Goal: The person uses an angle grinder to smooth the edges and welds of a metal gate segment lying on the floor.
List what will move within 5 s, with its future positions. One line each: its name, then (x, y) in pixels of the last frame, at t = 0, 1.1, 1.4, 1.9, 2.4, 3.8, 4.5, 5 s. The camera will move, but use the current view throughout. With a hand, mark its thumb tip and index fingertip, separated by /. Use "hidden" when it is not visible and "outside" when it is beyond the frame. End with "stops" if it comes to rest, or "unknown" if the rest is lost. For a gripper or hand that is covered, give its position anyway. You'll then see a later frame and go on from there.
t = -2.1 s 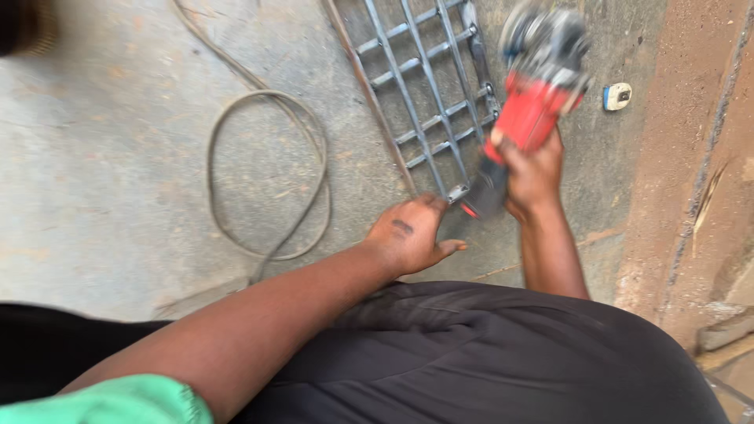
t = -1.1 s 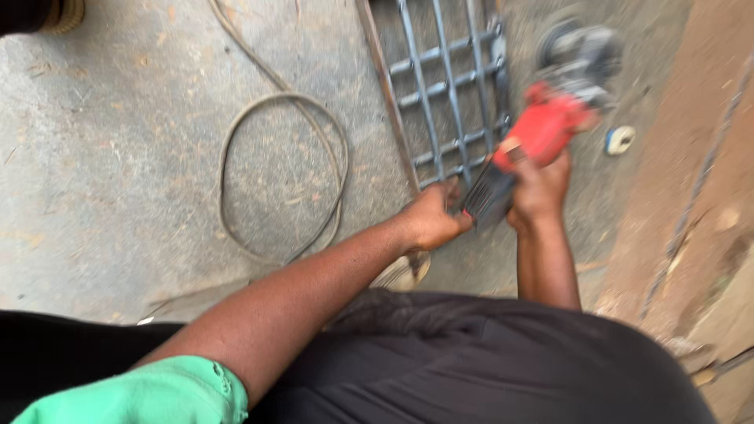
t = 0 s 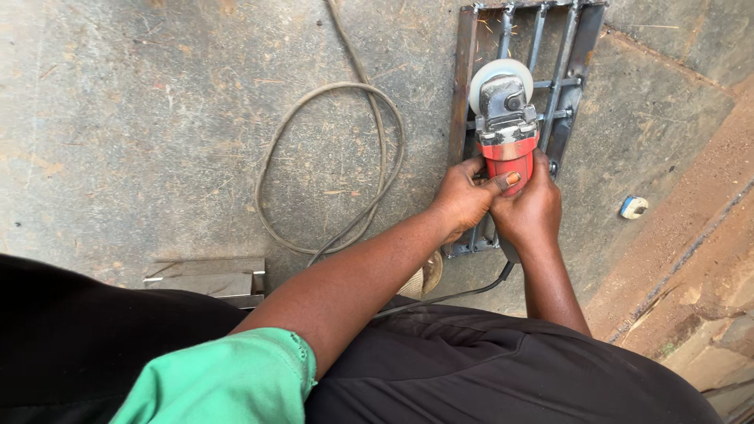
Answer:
red and black angle grinder: (509, 163) (504, 158) (502, 158) (502, 157) (502, 172) (499, 183) (504, 182) (484, 183)
left hand: (513, 178)/(502, 165) (510, 169)/(500, 159) (509, 170)/(497, 158) (509, 168)/(498, 156) (504, 187)/(494, 177) (503, 194)/(499, 181) (505, 197)/(497, 183) (491, 194)/(485, 185)
right hand: (488, 177)/(525, 148) (486, 171)/(517, 148) (488, 172)/(519, 143) (484, 169)/(512, 145) (495, 189)/(530, 160) (486, 204)/(521, 176) (485, 198)/(524, 171) (476, 199)/(508, 170)

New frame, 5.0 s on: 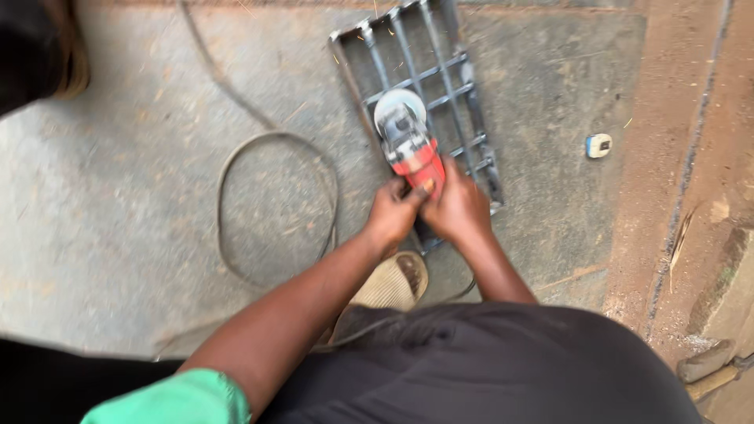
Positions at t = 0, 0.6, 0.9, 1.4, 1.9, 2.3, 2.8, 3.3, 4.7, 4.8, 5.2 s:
red and black angle grinder: (424, 174) (450, 195) (444, 203) (445, 205) (447, 205) (448, 203) (450, 204) (452, 215) (454, 223) (454, 225) (449, 221)
left hand: (430, 182)/(429, 175) (456, 212)/(447, 202) (455, 213)/(447, 205) (454, 213)/(447, 208) (454, 212)/(449, 207) (456, 210)/(448, 201) (460, 215)/(447, 208) (463, 227)/(449, 216) (465, 233)/(453, 224) stops
right hand: (422, 192)/(442, 155) (434, 214)/(463, 165) (436, 224)/(463, 180) (437, 224)/(462, 182) (440, 230)/(464, 183) (439, 226)/(458, 186) (434, 225)/(452, 192) (443, 239)/(464, 197) (444, 244)/(462, 204) (441, 247)/(459, 210) (443, 240)/(464, 202)

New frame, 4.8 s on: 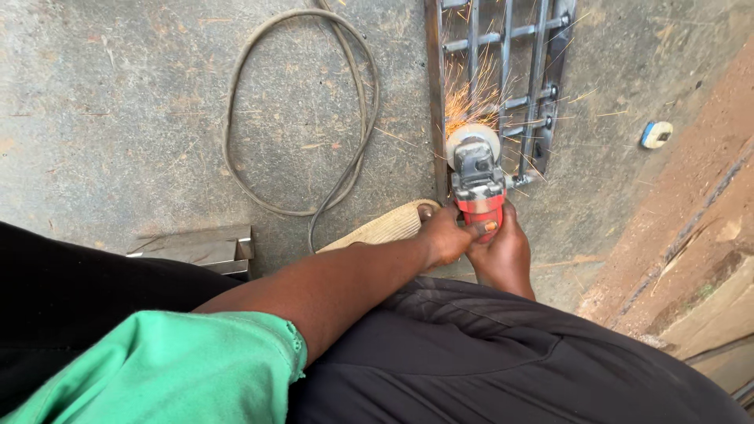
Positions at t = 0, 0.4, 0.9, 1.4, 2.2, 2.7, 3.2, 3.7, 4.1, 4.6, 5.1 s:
red and black angle grinder: (482, 212) (477, 207) (471, 214) (468, 236) (512, 250) (518, 223) (510, 187) (510, 180) (514, 177) (512, 161) (509, 161)
left hand: (490, 225)/(477, 209) (485, 221)/(473, 210) (481, 228)/(476, 216) (476, 253)/(466, 232) (364, 217)/(356, 185) (305, 172)/(305, 138) (307, 189)/(327, 156) (391, 169)/(428, 163) (372, 62)/(371, 45) (393, 66)/(388, 55) (390, 65)/(389, 56)
right hand: (464, 232)/(493, 198) (467, 226)/(500, 190) (465, 231)/(502, 197) (448, 242)/(484, 221) (484, 246)/(519, 236) (492, 219)/(525, 215) (486, 198)/(503, 175) (493, 194)/(501, 167) (498, 187)/(501, 170) (496, 171)/(496, 159) (494, 169)/(494, 161)

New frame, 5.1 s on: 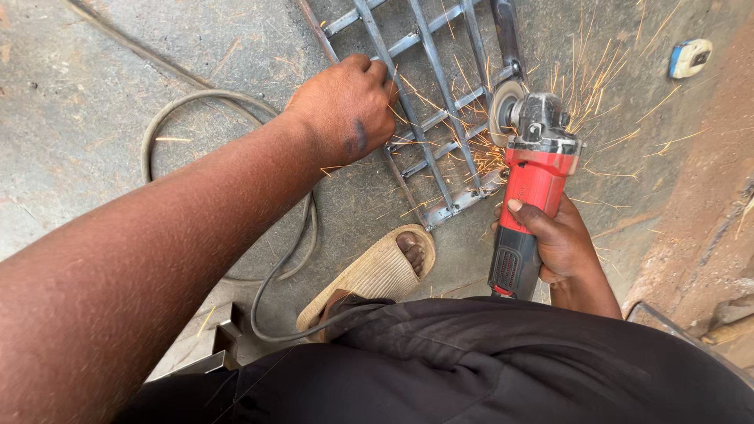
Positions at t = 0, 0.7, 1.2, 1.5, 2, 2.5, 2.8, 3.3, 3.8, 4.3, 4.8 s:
red and black angle grinder: (534, 191) (539, 188) (541, 184) (546, 184) (571, 192) (593, 203) (565, 174) (566, 165) (570, 161) (577, 146) (577, 149)
left hand: (356, 129)/(353, 118) (366, 123)/(359, 114) (366, 120)/(361, 110) (362, 123)/(362, 108) (378, 114)/(372, 108) (366, 115)/(357, 104) (361, 110)/(360, 97) (360, 106)/(360, 95) (359, 106)/(362, 92) (373, 103)/(375, 92) (362, 116)/(377, 86)
right hand: (516, 206)/(515, 190) (520, 205)/(518, 189) (523, 199)/(522, 183) (527, 199)/(526, 185) (559, 220)/(558, 186) (581, 228)/(560, 183) (555, 202)/(537, 170) (560, 187)/(535, 159) (566, 182)/(543, 163) (569, 160)/(552, 146) (569, 167)/(553, 146)

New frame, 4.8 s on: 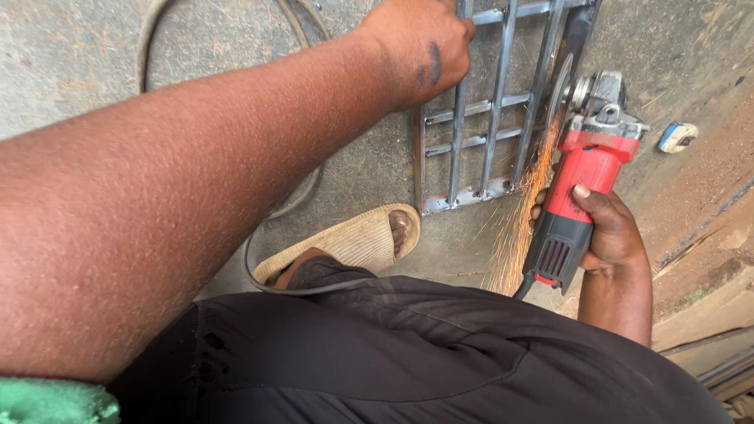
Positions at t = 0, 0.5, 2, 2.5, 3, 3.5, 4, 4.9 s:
left hand: (407, 88)/(431, 63) (408, 81)/(431, 61) (421, 74)/(434, 57) (414, 72)/(433, 53) (412, 76)/(430, 56) (415, 72)/(423, 58) (425, 69)/(427, 60) (424, 68)/(429, 59)

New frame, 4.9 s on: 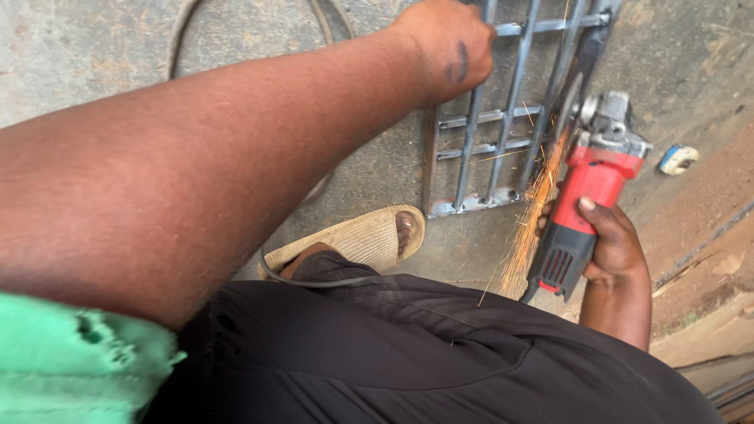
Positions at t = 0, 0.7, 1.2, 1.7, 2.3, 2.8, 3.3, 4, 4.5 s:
red and black angle grinder: (590, 191) (628, 112) (633, 117) (633, 116) (626, 122) (620, 123) (621, 121) (620, 127) (607, 130)
left hand: (443, 78)/(447, 70) (437, 74)/(444, 62) (433, 81)/(451, 67) (444, 78)/(452, 67) (441, 77)/(455, 67) (449, 76)/(454, 68) (437, 80)/(447, 71) (427, 74)/(451, 58) (419, 83)/(449, 70)
right hand: (584, 200)/(564, 183) (626, 136)/(590, 122) (625, 140)/(596, 127) (620, 131)/(595, 123) (614, 137)/(593, 126) (611, 144)/(592, 130) (613, 136)/(592, 126) (609, 143)/(593, 132) (598, 144)/(583, 130)

